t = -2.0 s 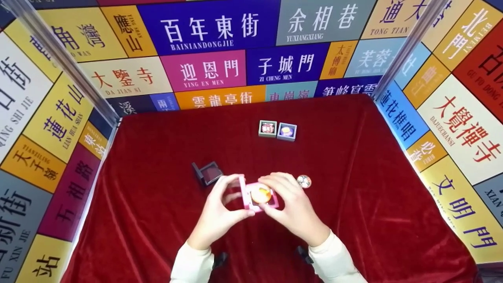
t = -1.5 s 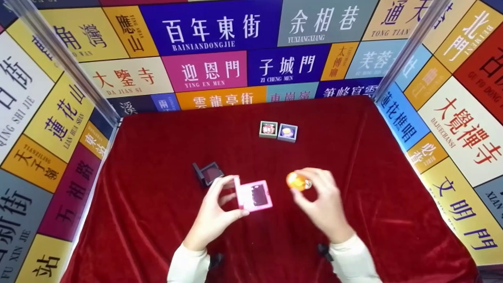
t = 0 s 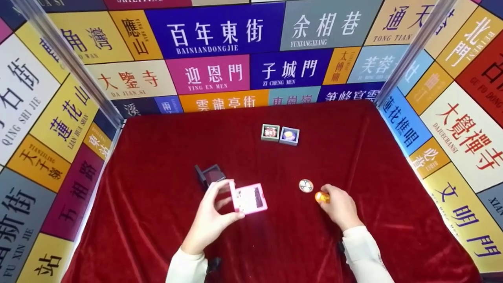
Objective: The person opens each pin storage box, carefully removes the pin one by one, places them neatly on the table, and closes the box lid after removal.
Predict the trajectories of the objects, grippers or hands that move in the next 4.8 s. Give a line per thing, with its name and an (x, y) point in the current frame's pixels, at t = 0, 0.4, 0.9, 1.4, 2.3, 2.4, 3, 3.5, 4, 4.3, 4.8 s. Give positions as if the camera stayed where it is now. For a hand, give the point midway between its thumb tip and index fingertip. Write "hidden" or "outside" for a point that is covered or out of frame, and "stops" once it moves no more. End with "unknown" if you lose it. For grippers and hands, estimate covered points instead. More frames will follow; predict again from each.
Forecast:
pink pin storage box: (248, 198) (238, 191) (194, 159) (176, 187) (182, 189) stops
left hand: (244, 193) (232, 188) (189, 160) (172, 183) (177, 188) (176, 191) (199, 235) (201, 239) stops
right hand: (325, 192) (325, 192) (325, 193) (325, 194) (324, 195) (325, 193) (319, 173) (291, 141) (274, 133) stops

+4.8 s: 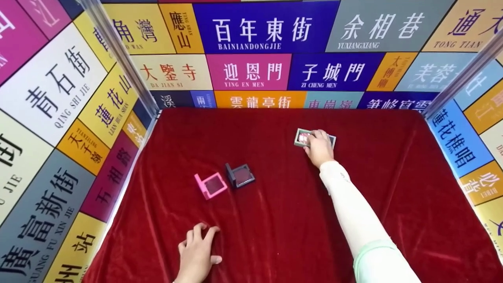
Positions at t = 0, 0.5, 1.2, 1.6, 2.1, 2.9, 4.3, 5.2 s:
pale green pin storage box: (303, 138) (301, 142) (294, 159) (282, 182) (285, 185) (288, 200) (315, 221) (303, 223)
round red and white pin: (303, 138) (301, 141) (295, 158) (284, 181) (285, 184) (288, 200) (315, 220) (303, 223)
left hand: (226, 240) (226, 240) (227, 239) (227, 240) (226, 240) (230, 228) (250, 214) (307, 216)
right hand: (311, 140) (309, 142) (299, 156) (286, 178) (290, 183) (296, 197) (325, 221) (318, 222)

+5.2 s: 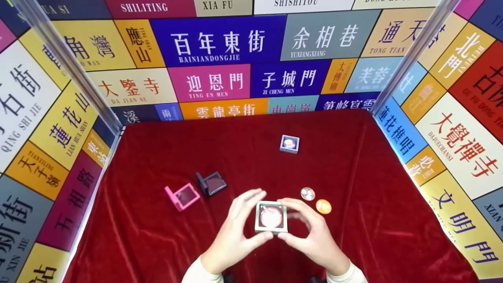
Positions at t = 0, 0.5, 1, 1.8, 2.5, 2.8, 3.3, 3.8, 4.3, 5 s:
pale green pin storage box: (271, 217) (269, 219) (264, 217) (267, 225) (270, 232) (270, 231) (268, 228) (270, 221) stops
round red and white pin: (271, 217) (269, 219) (263, 216) (267, 225) (268, 232) (269, 231) (268, 229) (271, 222) stops
left hand: (274, 209) (280, 215) (274, 212) (283, 219) (287, 229) (287, 228) (284, 223) (276, 213) (269, 211) (262, 209)
right hand: (285, 215) (283, 214) (302, 203) (282, 210) (282, 218) (283, 217) (279, 215) (281, 211) (284, 209) (285, 205)

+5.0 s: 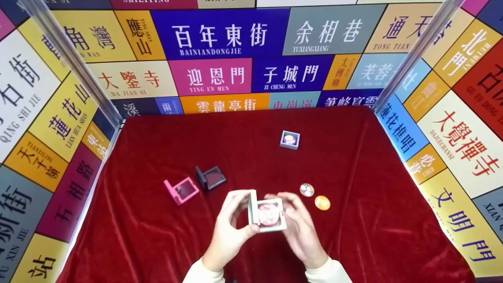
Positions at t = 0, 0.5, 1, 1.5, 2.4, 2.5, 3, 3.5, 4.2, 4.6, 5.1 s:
pale green pin storage box: (267, 215) (262, 211) (259, 210) (258, 211) (254, 208) (253, 208) (221, 183) (168, 164) (170, 170) stops
round red and white pin: (269, 214) (265, 212) (266, 210) (310, 175) (321, 183) stops
left hand: (261, 204) (261, 202) (263, 204) (256, 204) (251, 202) (250, 202) (216, 183) (165, 157) (168, 164) (155, 164) (147, 215)
right hand: (285, 200) (269, 207) (270, 204) (313, 171) (325, 179) (325, 180) (325, 181) (325, 181) (325, 181) (328, 178) (319, 145)

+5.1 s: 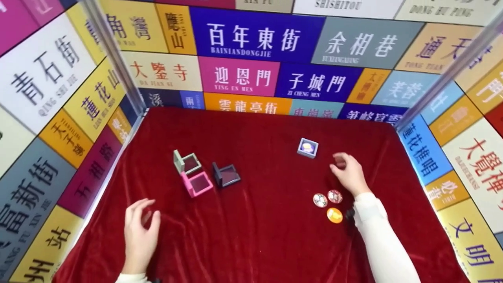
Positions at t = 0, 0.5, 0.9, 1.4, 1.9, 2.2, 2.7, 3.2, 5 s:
grey storage box with purple pin: (307, 148) (307, 147) (304, 149) (306, 170) (307, 212) (285, 220) (273, 227) (268, 230) (276, 227)
left hand: (162, 203) (153, 219) (151, 219) (168, 216) (209, 212) (257, 217) (284, 223) (283, 221) (290, 220)
right hand: (337, 157) (315, 143) (312, 146) (318, 164) (319, 208) (296, 214) (280, 225) (281, 231) (277, 213)

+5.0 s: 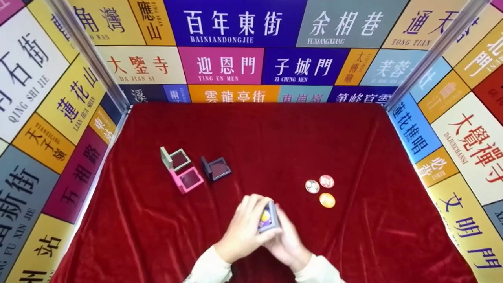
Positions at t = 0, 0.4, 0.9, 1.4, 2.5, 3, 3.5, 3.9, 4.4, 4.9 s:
grey storage box with purple pin: (268, 218) (262, 212) (266, 218) (267, 215) (262, 212) (265, 214) (267, 202) (265, 201) (264, 204) (264, 206)
left hand: (282, 210) (278, 208) (280, 215) (283, 212) (280, 209) (279, 209) (277, 198) (276, 198) (273, 200) (273, 203)
right hand: (269, 204) (265, 206) (268, 207) (271, 204) (269, 207) (273, 194) (277, 191) (273, 193) (275, 196) (275, 190)

